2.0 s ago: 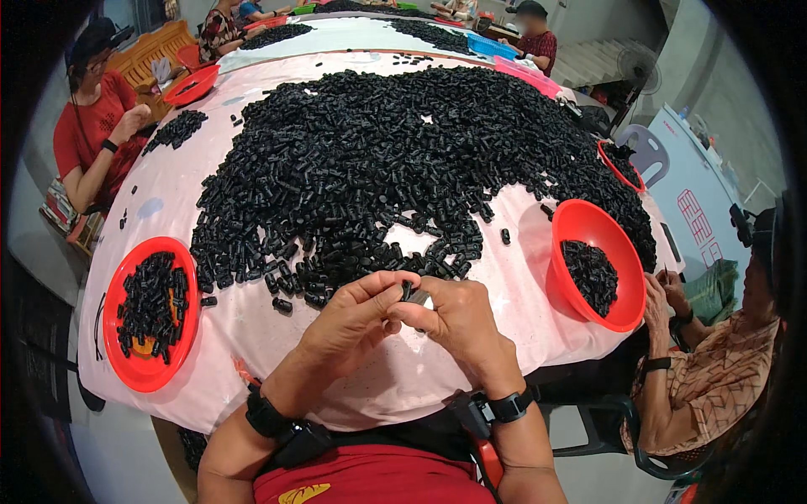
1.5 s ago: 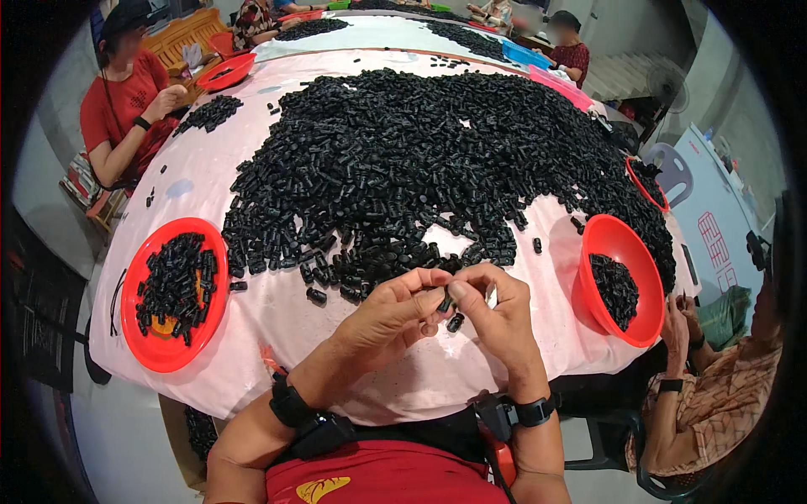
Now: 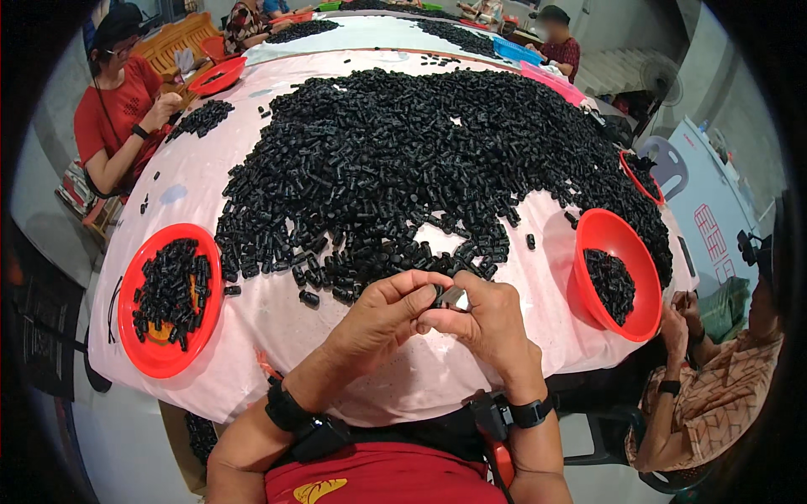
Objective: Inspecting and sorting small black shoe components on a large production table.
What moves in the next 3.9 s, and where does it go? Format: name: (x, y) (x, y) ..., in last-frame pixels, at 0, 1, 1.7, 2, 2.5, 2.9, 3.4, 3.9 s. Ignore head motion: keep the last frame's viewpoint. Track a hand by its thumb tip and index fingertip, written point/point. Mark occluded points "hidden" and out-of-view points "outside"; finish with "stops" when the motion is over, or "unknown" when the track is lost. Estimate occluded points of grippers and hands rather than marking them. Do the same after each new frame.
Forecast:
small metal trimming blade: (455, 299) (454, 297) (452, 298) (454, 296) (456, 297) (478, 295) (483, 295) (489, 290)
right hand: (420, 323)/(450, 300) (421, 319)/(445, 302) (419, 317)/(442, 298) (418, 314)/(444, 298) (421, 317)/(446, 300) (435, 304)/(449, 288) (447, 284)/(438, 281) (456, 277)/(454, 280)

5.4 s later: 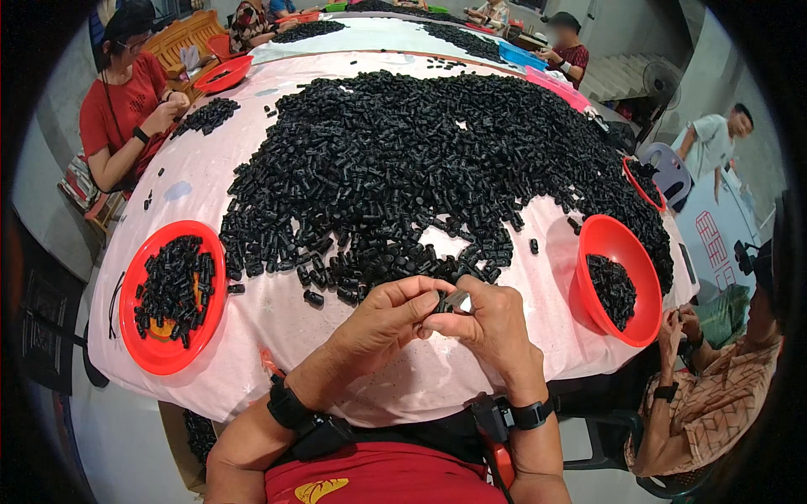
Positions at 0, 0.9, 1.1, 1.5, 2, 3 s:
small metal trimming blade: (460, 301) (458, 300) (458, 305) (460, 306) (468, 299) (500, 285)
small black shoe component: (441, 302) (441, 302) (441, 304) (443, 303) (444, 295) (348, 260)
left hand: (431, 293)/(450, 291) (433, 294)/(450, 290) (432, 296)/(451, 292) (434, 298)/(452, 293) (439, 293)/(453, 289) (329, 254)/(348, 244)
right hand: (425, 327)/(454, 305) (423, 325)/(457, 308) (423, 328)/(452, 308) (423, 329)/(451, 308) (431, 315)/(455, 299) (470, 278)/(470, 278)

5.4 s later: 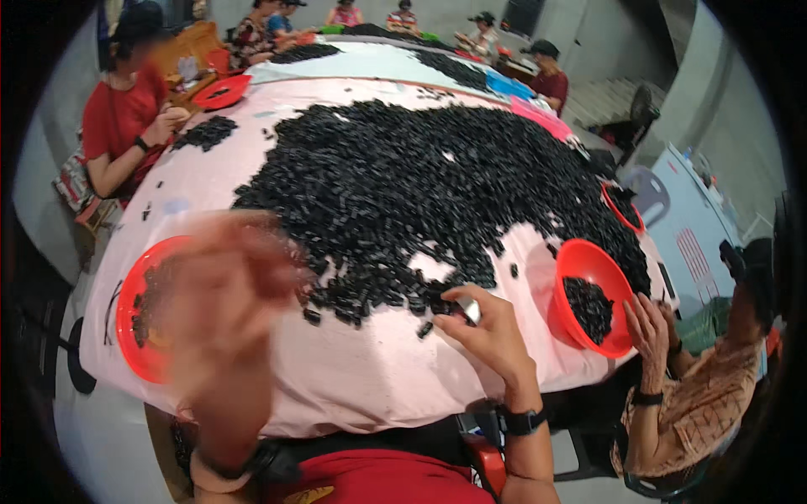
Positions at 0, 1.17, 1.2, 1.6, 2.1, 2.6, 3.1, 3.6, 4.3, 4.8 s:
small metal trimming blade: (469, 309) (440, 326) (437, 327) (430, 324) (428, 322) (425, 325) (424, 328) (448, 322) (427, 321) (424, 323)
small black shoe component: (448, 307) (410, 321) (410, 321) (412, 323) (412, 323) (411, 323) (408, 324) (405, 308) (407, 321) (408, 322)
left hand: (197, 281)/(233, 233) (398, 318)/(417, 311) (402, 319)/(420, 312) (399, 323)/(418, 312) (399, 322)/(417, 313) (400, 325)/(418, 317) (400, 319)/(416, 311) (389, 308)/(402, 302) (397, 316)/(417, 309) (396, 316)/(417, 312)
right hand: (439, 320)/(445, 301) (396, 344)/(423, 320) (396, 347)/(425, 323) (392, 349)/(427, 324) (392, 346)/(428, 326) (391, 347)/(428, 332) (390, 349)/(424, 329) (408, 322)/(414, 303) (390, 341)/(427, 326) (389, 342)/(428, 329)

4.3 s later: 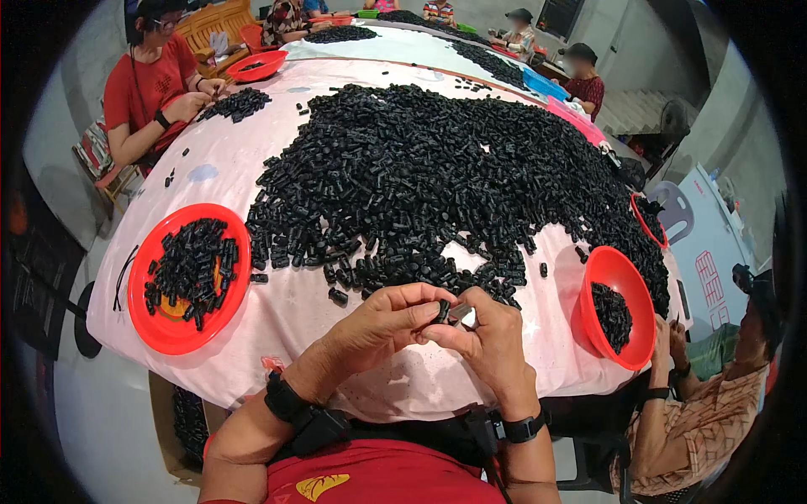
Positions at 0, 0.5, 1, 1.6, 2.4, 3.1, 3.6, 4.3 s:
right hand: (424, 331)/(461, 319) (422, 332)/(461, 322) (422, 334)/(461, 324) (426, 333)/(465, 325) (426, 332)/(457, 320) (436, 321)/(442, 297) (433, 318)/(446, 306) (422, 331)/(452, 310)

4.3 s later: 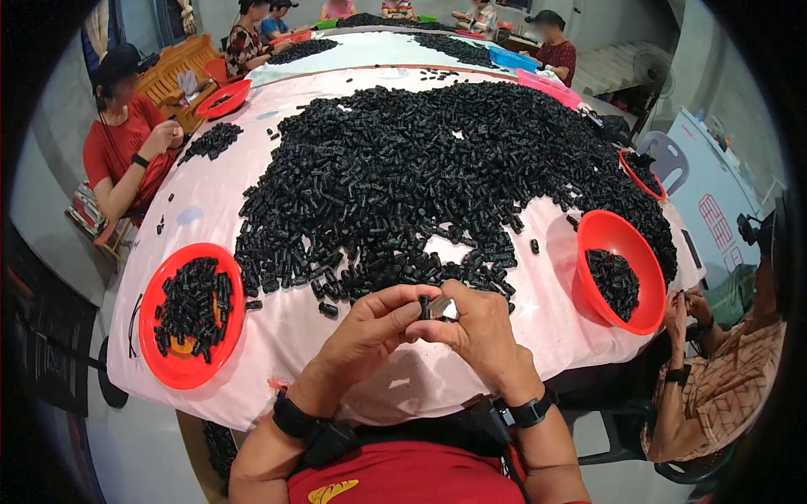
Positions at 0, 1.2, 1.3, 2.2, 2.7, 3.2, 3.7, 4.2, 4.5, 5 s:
right hand: (410, 332)/(440, 306) (410, 330)/(428, 301) (408, 330)/(427, 300) (422, 313)/(436, 303) (413, 337)/(447, 309) stops

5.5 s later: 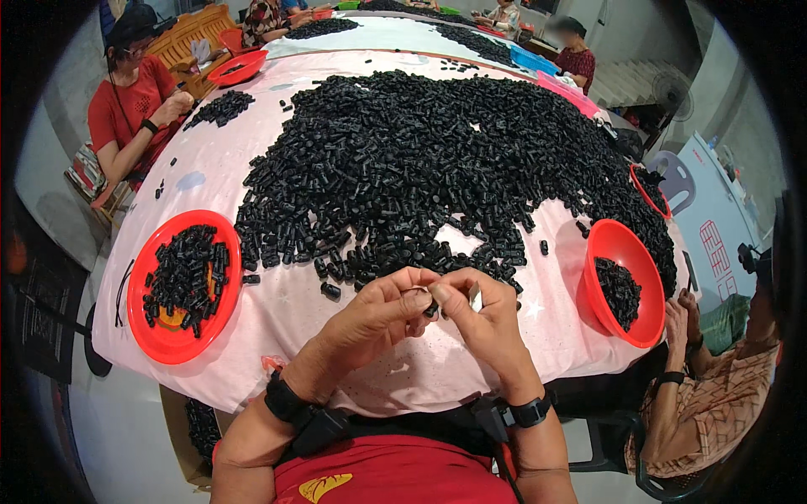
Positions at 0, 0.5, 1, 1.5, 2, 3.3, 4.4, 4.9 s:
small metal trimming blade: (475, 299) (480, 296) (461, 302) (457, 304) (462, 306) (468, 296) (466, 324) (459, 299)
small black shoe component: (431, 305) (433, 280) (438, 301) (438, 300) (430, 296) (423, 283) (430, 286) (437, 301)
left hand: (428, 294)/(441, 279) (421, 284)/(435, 270) (430, 299)/(448, 292) (431, 301)/(449, 291) (423, 290)/(441, 279) (414, 279)/(428, 275) (418, 281)/(434, 272) (429, 294)/(447, 285)
right hand: (435, 297)/(435, 289) (444, 287)/(443, 282) (422, 324)/(452, 304) (422, 325)/(449, 304) (426, 314)/(444, 288) (431, 293)/(434, 287) (436, 311)/(443, 295) (420, 325)/(453, 301)

